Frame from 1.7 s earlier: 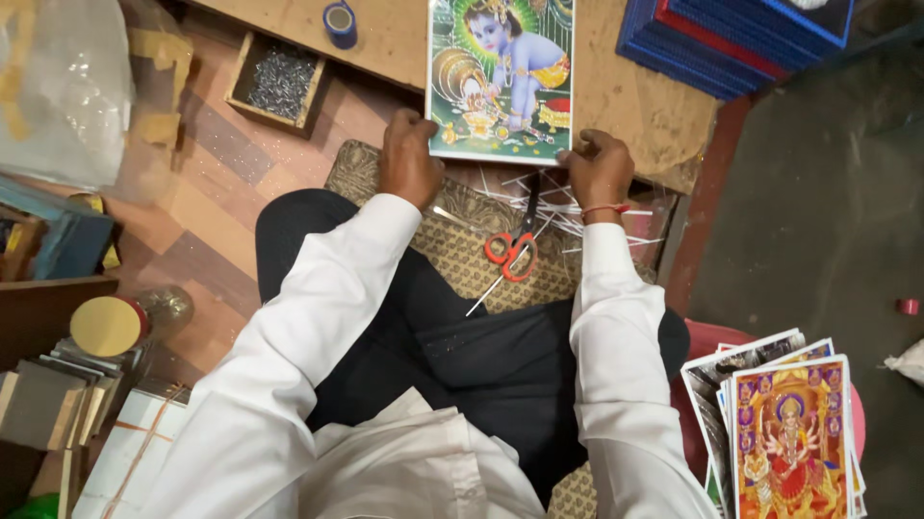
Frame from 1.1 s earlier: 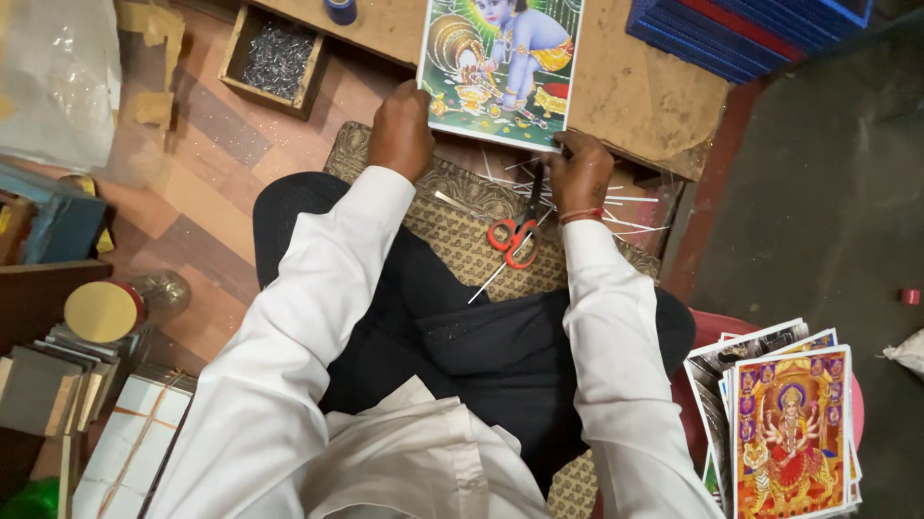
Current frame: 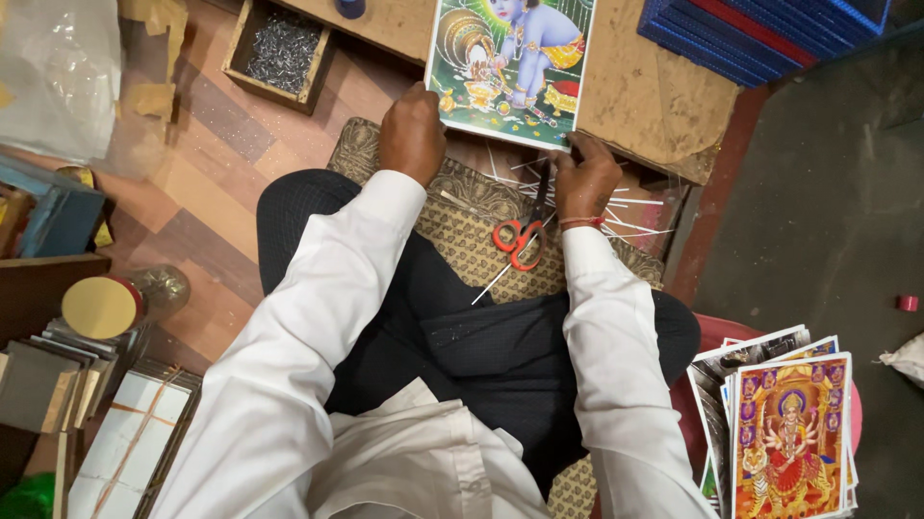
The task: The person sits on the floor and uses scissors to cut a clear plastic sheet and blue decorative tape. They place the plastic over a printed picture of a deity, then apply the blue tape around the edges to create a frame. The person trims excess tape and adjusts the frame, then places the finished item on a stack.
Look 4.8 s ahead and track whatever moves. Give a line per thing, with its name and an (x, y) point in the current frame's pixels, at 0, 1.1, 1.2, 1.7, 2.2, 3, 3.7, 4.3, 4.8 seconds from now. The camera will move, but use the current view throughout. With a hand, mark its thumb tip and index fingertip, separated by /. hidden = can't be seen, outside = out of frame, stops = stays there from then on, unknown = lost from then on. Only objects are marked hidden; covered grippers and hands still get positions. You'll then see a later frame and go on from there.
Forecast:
Krishna picture on backing board: (511, 52) outside stops
roll of blue dotted tape: (349, 6) (349, 6) outside (552, 89) (560, 101) (443, 87) outside outside hidden
left hand: (433, 116)/(435, 112) outside outside (586, 32)/(591, 9) (625, 52)/(617, 35) (535, 30)/(493, 26) outside outside outside
right hand: (556, 152)/(572, 134) (638, 30)/(660, 9) (615, 45)/(631, 29) outside (653, 23)/(651, 22) (678, 61)/(677, 68) outside outside outside

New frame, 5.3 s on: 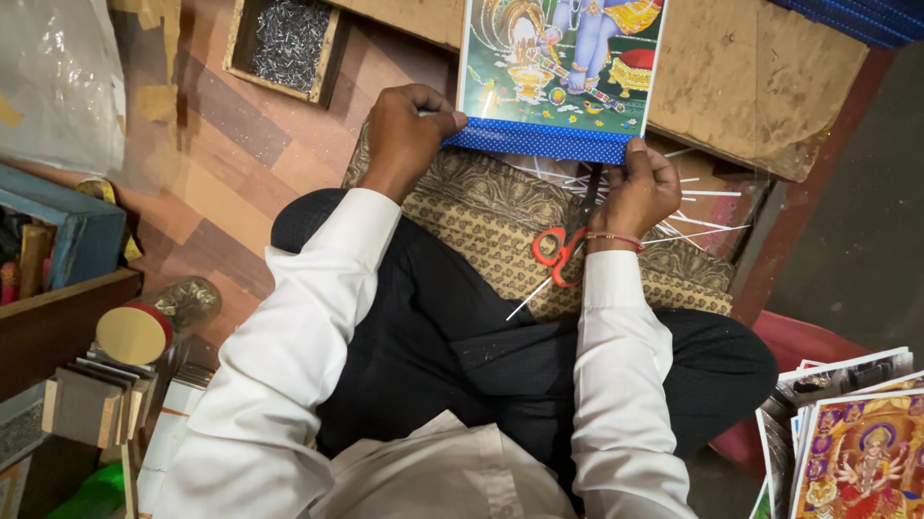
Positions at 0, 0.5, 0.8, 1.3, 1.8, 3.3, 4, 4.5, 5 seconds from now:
Krishna picture on backing board: (562, 40) (562, 40) (562, 40) (562, 40) (562, 40) (530, 245) (517, 244) (511, 240) (521, 239)
roll of blue dotted tape: hidden hidden hidden hidden hidden (399, 436) (374, 442) (368, 437) (384, 432)
orange-handled scissors: (570, 236) (570, 236) (570, 236) (570, 236) (570, 236) (435, 455) (419, 429) (412, 428) (422, 428)
left hand: (462, 120)/(447, 120) (467, 171)/(454, 176) (475, 216)/(467, 216) (456, 263)/(446, 262) (454, 299)/(450, 297) (423, 325)/(440, 291) (413, 327)/(425, 290) (408, 323)/(422, 286) (419, 321)/(433, 284)
right hand: (639, 144)/(640, 155) (638, 192)/(639, 196) (611, 243)/(637, 226) (548, 308)/(583, 280) (589, 346)/(609, 331) (436, 488)/(426, 479) (408, 464)/(408, 438) (403, 466)/(403, 434) (416, 466)/(413, 428)

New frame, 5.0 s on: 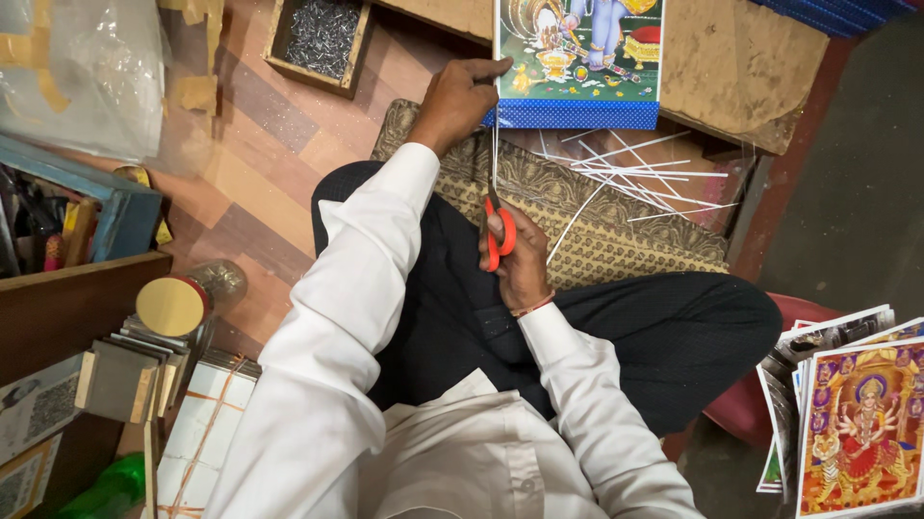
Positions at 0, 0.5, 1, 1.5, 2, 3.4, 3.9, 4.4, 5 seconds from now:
Krishna picture on backing board: (579, 29) (571, 42) (569, 41) (552, 47) (552, 47) (693, 466) outside outside outside
roll of blue dotted tape: (488, 117) (480, 128) (480, 128) hidden hidden (430, 105) stops
orange-handled scissors: (495, 199) (490, 206) (490, 204) (512, 231) (537, 253) stops
left hand: (493, 92)/(505, 59) (483, 103)/(493, 71) (477, 106)/(491, 74) (436, 93)/(435, 49) (422, 6)/outside (778, 480)/(752, 443) outside outside outside
right hand: (496, 218)/(485, 202) (486, 227)/(477, 213) (478, 233)/(477, 213) (513, 273)/(518, 239) (557, 189)/(552, 176) outside/(882, 494) outside outside outside

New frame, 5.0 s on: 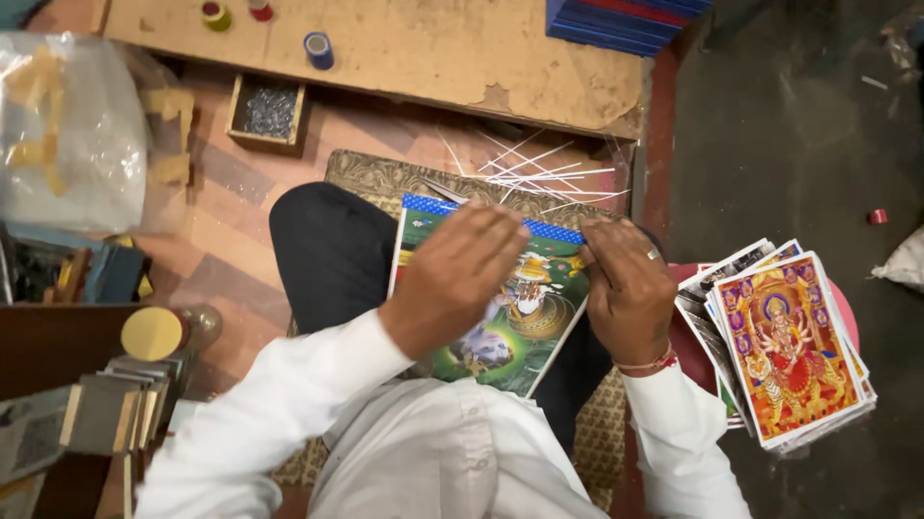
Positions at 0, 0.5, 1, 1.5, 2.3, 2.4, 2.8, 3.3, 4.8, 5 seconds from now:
Krishna picture on backing board: (491, 300) (487, 309) (501, 315) (513, 307) (476, 314) (469, 304) (469, 181) (460, 86) (468, 94) (467, 92)
left hand: (488, 255)/(503, 219) (505, 244)/(517, 228) (503, 258)/(496, 240) (472, 219)/(469, 231) (427, 226)/(433, 238) (417, 218)/(421, 220) (399, 126)/(414, 125) (421, 126)/(423, 125) (430, 140)/(423, 135) (429, 137)/(421, 130)
right hand: (587, 248)/(585, 227) (548, 255)/(538, 230) (565, 258)/(563, 243) (613, 238)/(608, 229) (569, 257)/(563, 251) (559, 264)/(549, 253) (545, 228)/(538, 228) (513, 135)/(505, 140) (490, 152)/(511, 131) (473, 147)/(482, 131)

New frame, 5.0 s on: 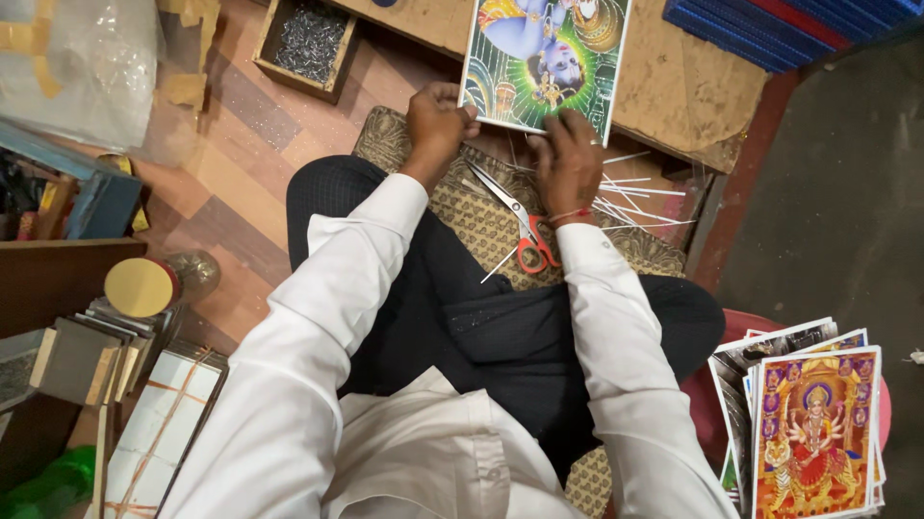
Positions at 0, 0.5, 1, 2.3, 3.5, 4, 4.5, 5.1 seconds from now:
Krishna picture on backing board: (546, 46) (539, 40) (539, 32) (555, 126) (486, 118) (395, 93) (275, 35) (205, 23)
orange-handled scissors: (521, 216) (521, 216) (521, 216) (521, 216) (521, 216) (510, 245) (505, 217) (465, 294)
left hand: (473, 105)/(464, 91) (478, 94)/(480, 101) (486, 99)/(483, 103) (509, 224)/(533, 169) (459, 275)/(499, 216) (442, 234)/(448, 172) (395, 226)/(389, 162) (391, 231)/(387, 163)
right hand: (534, 137)/(554, 116) (523, 121)/(535, 110) (513, 132)/(523, 112) (772, 278)/(714, 226) (737, 212)/(725, 148) (530, 251)/(536, 233) (502, 254)/(514, 245) outside/(428, 359)

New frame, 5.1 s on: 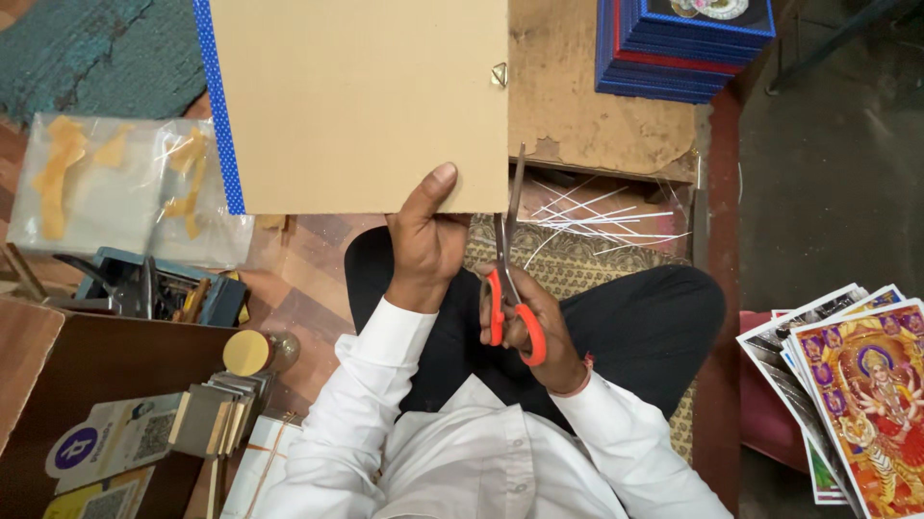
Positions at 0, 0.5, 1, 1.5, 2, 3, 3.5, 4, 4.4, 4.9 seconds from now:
Krishna picture on backing board: (361, 89) (373, 71) (391, 83) (413, 93) (431, 102) (401, 175) (383, 245) (364, 273) (366, 275) (367, 268)
orange-handled scissors: (505, 270) (500, 260) (516, 231) (523, 221) (541, 221) (567, 148) (492, 210) (458, 274) (459, 273) (436, 259)
left hand: (443, 170)/(436, 141) (445, 166)/(444, 137) (461, 181)/(463, 151) (465, 184)/(470, 157) (475, 205)/(481, 174) (485, 276)/(520, 267) (399, 217)/(394, 175) (391, 247)/(396, 225) (389, 253)/(401, 219) (401, 253)/(403, 220)
right hand: (520, 326)/(480, 265) (484, 312)/(483, 261) (494, 279)/(494, 231) (517, 270)/(498, 221) (512, 252)/(524, 201) (501, 204)/(539, 145) (469, 255)/(487, 192) (481, 355)/(484, 247) (466, 333)/(478, 264) (449, 331)/(460, 239)

